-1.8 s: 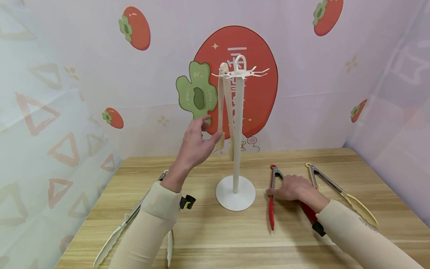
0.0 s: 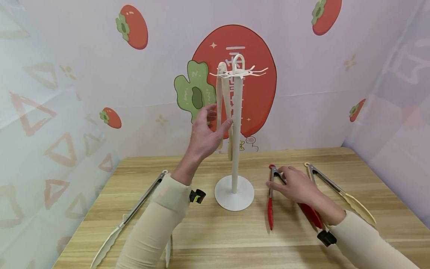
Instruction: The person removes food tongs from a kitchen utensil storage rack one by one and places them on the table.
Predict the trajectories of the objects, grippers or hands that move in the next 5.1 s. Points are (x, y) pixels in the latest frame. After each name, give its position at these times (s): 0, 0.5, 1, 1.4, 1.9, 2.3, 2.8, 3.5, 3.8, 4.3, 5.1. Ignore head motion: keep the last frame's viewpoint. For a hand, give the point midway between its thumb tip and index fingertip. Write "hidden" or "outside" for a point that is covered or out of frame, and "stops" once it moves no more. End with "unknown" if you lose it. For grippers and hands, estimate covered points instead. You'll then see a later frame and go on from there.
beige plastic tongs: (224, 110) (224, 110) (224, 111) (224, 110) (219, 108) (214, 109) (209, 114) (201, 131) (197, 140) (196, 151) (191, 169)
left hand: (221, 112) (223, 111) (224, 111) (224, 111) (217, 108) (213, 110) (208, 114) (199, 128) (196, 136) (194, 146) (188, 162)
right hand: (269, 179) (267, 180) (266, 182) (267, 185) (266, 189) (265, 190) (265, 190) (265, 191) stops

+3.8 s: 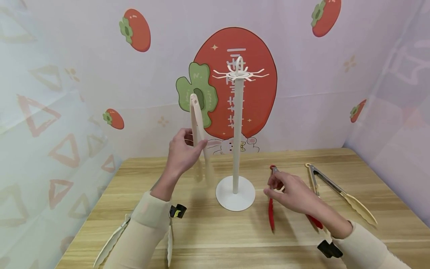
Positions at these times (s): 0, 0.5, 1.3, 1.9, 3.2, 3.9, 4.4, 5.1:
beige plastic tongs: (199, 140) (197, 151) (193, 169) (192, 175) (192, 187) (192, 190) stops
left hand: (197, 137) (196, 147) (190, 162) (188, 168) (189, 180) (189, 185) stops

